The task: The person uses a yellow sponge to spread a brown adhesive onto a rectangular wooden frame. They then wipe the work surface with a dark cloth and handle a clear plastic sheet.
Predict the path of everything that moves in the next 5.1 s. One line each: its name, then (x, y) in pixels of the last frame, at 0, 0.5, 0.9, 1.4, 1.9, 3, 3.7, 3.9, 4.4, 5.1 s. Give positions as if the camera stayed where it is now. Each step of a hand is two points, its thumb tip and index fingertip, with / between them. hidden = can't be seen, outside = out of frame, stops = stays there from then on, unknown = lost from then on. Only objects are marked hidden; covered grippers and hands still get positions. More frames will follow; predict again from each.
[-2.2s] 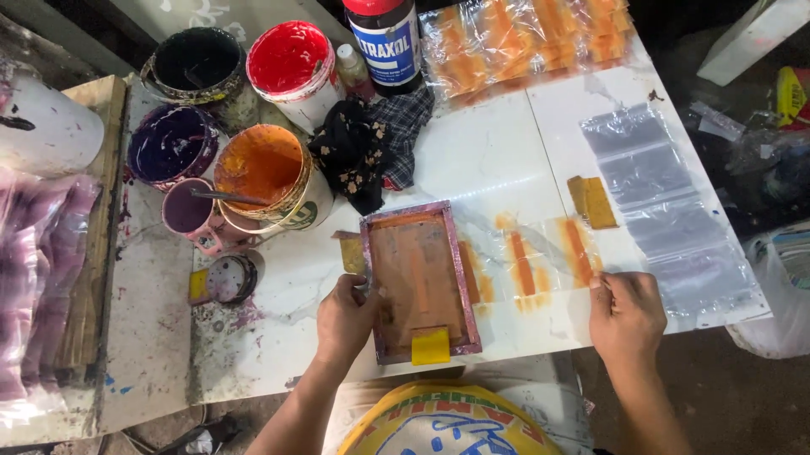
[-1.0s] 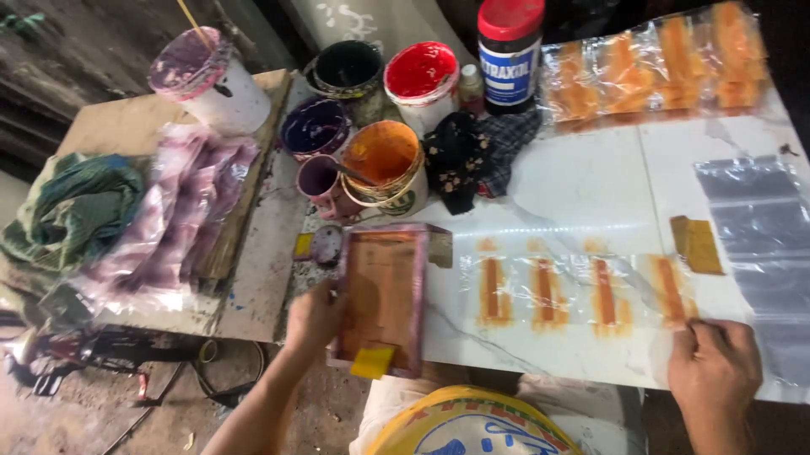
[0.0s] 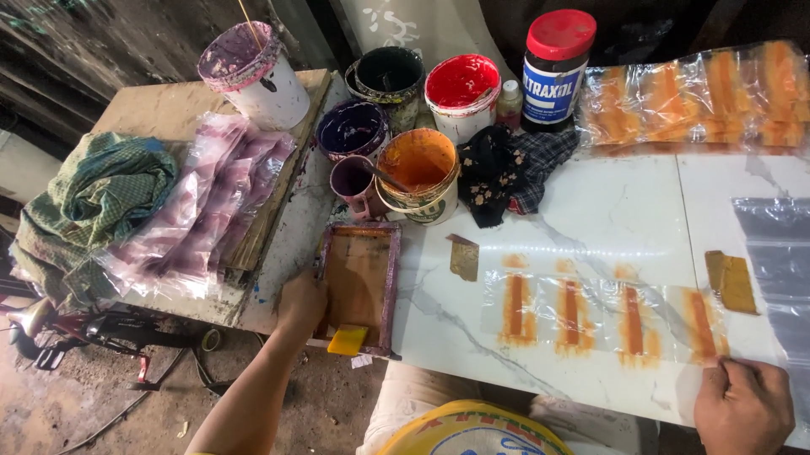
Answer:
clear plastic sheet with orange stripes: (604, 317) (604, 319) (605, 320) (606, 320) (607, 319) (601, 320) (600, 320) (599, 319) (598, 315) (609, 295)
left hand: (320, 282)/(320, 286) (342, 268)/(311, 245) (374, 215)/(350, 217) (351, 219)/(346, 221) (416, 239)/(408, 224) (444, 262)/(430, 241) (488, 282)/(481, 269) (493, 280)/(491, 274) (491, 276)/(487, 275) (492, 253)/(493, 255)
right hand: (728, 365)/(726, 359) (728, 367)/(726, 361) (733, 369)/(728, 365) (734, 370)/(731, 365) (733, 368)/(730, 362) (728, 372)/(724, 369) (736, 324)/(740, 309) (727, 321)/(729, 313) (720, 308)/(727, 310) (754, 303)/(753, 300)

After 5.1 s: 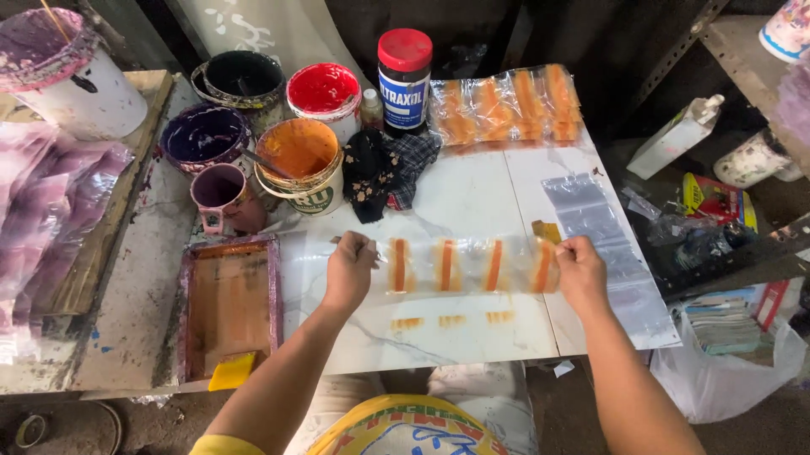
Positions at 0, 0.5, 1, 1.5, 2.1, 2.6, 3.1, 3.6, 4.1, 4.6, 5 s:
clear plastic sheet with orange stripes: (468, 265) (495, 197) (513, 111) (512, 105) (513, 92) (498, 101) stops
black floral cloth: (367, 173) (367, 173) (367, 173) (367, 173) (367, 173) (367, 173) (367, 173) (356, 167) (385, 159) (452, 281) (464, 256)
left hand: (369, 246)/(371, 247) (396, 178)/(396, 173) (422, 98)/(427, 93) (433, 95)/(444, 80) (430, 110)/(439, 92) (387, 217)/(380, 199) (377, 280)/(369, 264) (371, 284)/(364, 269) stops
right hand: (560, 252)/(559, 250) (598, 190)/(598, 185) (601, 106)/(591, 94) (577, 86)/(567, 80) (579, 92)/(574, 84) (478, 184)/(472, 174) (379, 223)/(371, 211) (369, 209)/(360, 184) (445, 142)/(469, 126) (517, 249)/(530, 226) (458, 258)/(483, 231)

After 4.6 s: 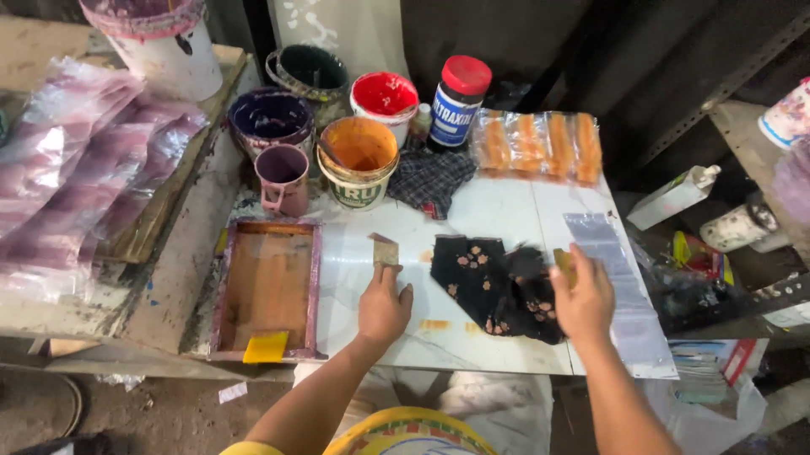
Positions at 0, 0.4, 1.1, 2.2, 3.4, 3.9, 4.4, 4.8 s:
black floral cloth: (497, 287) (499, 273) (447, 243) (466, 252) (456, 271) (444, 263) (438, 270) (527, 259)
left hand: (407, 288)/(399, 272) (408, 284)/(401, 268) (405, 281)/(396, 264) (405, 271)/(388, 254) stops
right hand: (553, 268)/(570, 248) (487, 271)/(510, 250) (421, 235)/(443, 217) (436, 253)/(446, 229) (422, 283)/(424, 254) (407, 277)/(402, 249) (396, 283)/(396, 257) (490, 244)/(504, 229)

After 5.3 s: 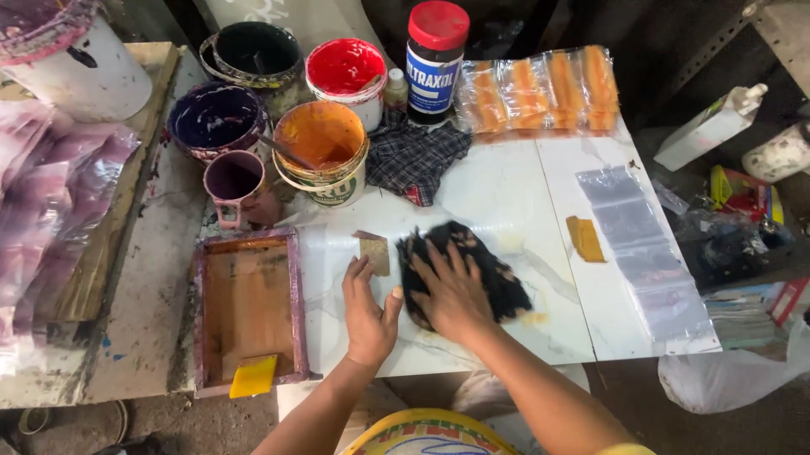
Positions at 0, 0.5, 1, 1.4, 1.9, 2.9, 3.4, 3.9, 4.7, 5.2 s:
black floral cloth: (462, 276) (520, 286) (527, 305) (509, 292) (537, 316) (513, 285) (534, 320) (520, 219) (567, 309) (464, 253)
left hand: (400, 289)/(374, 266) (395, 287)/(373, 264) (383, 289)/(366, 263) (379, 290)/(366, 262) (350, 300)/(342, 269) (358, 303)/(350, 269) (364, 301)/(353, 269) (370, 301)/(358, 267) stops
right hand: (415, 294)/(415, 261) (474, 294)/(482, 261) (482, 317)/(483, 285) (460, 307)/(464, 273) (492, 341)/(493, 305) (465, 292)/(475, 260) (482, 336)/(487, 299) (477, 211)/(490, 187) (521, 317)/(534, 287) (408, 258)/(420, 224)

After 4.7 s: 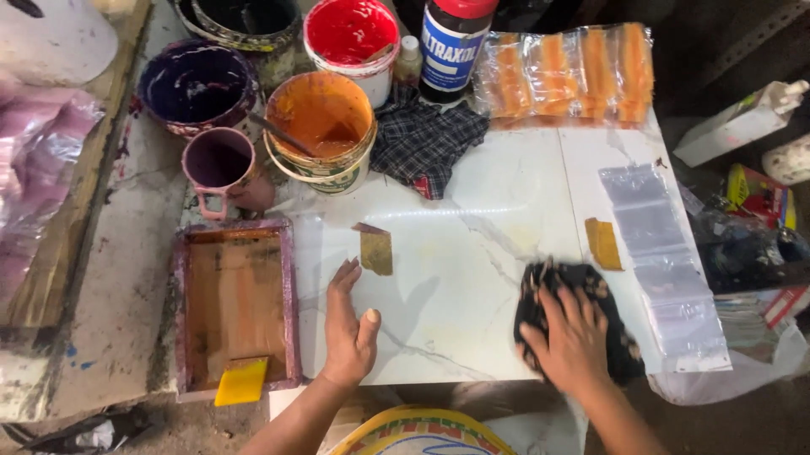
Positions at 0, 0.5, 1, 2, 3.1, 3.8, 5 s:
black floral cloth: (576, 318) (471, 255) (562, 264) (466, 298) (464, 247) (581, 328) (472, 326)
left hand: (371, 313)/(357, 269) (370, 311)/(355, 269) (373, 312)/(357, 272) (377, 313)/(360, 272) (384, 309)/(366, 272) (433, 340)/(416, 293) (433, 350)/(417, 282)
right hand: (526, 324)/(541, 291) (410, 258)/(425, 220) (509, 254)/(525, 223) (409, 315)/(416, 268) (412, 251)/(429, 217) (536, 331)/(556, 298) (408, 354)/(402, 301)

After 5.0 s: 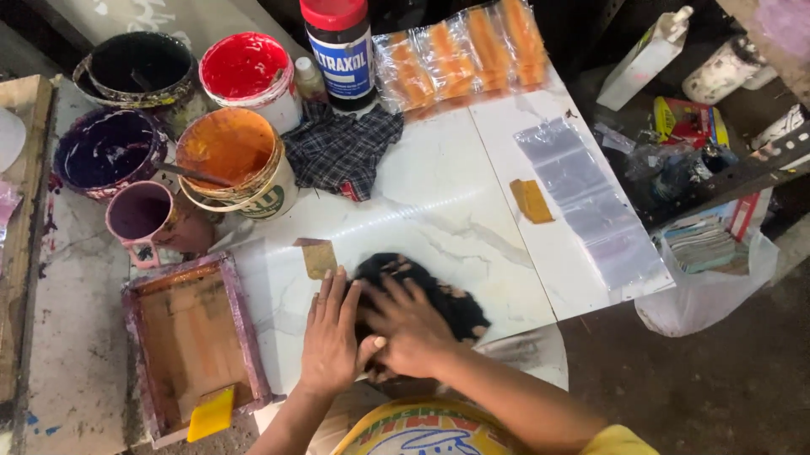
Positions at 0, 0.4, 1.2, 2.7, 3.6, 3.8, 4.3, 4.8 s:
black floral cloth: (418, 310) (541, 304) (454, 315) (506, 323) (396, 302) (417, 281) (333, 150) (338, 146)
left hand: (381, 341)/(357, 282) (392, 335)/(365, 290) (335, 309)/(310, 282) (425, 323)/(402, 270) (375, 296)/(368, 280) (370, 306)/(362, 280) stops
right hand: (362, 350)/(347, 303) (506, 327)/(516, 297) (408, 354)/(398, 320) (499, 331)/(496, 326) (417, 301)/(418, 302) (408, 254)/(432, 271) (348, 130)/(352, 115) (360, 206)/(353, 188)

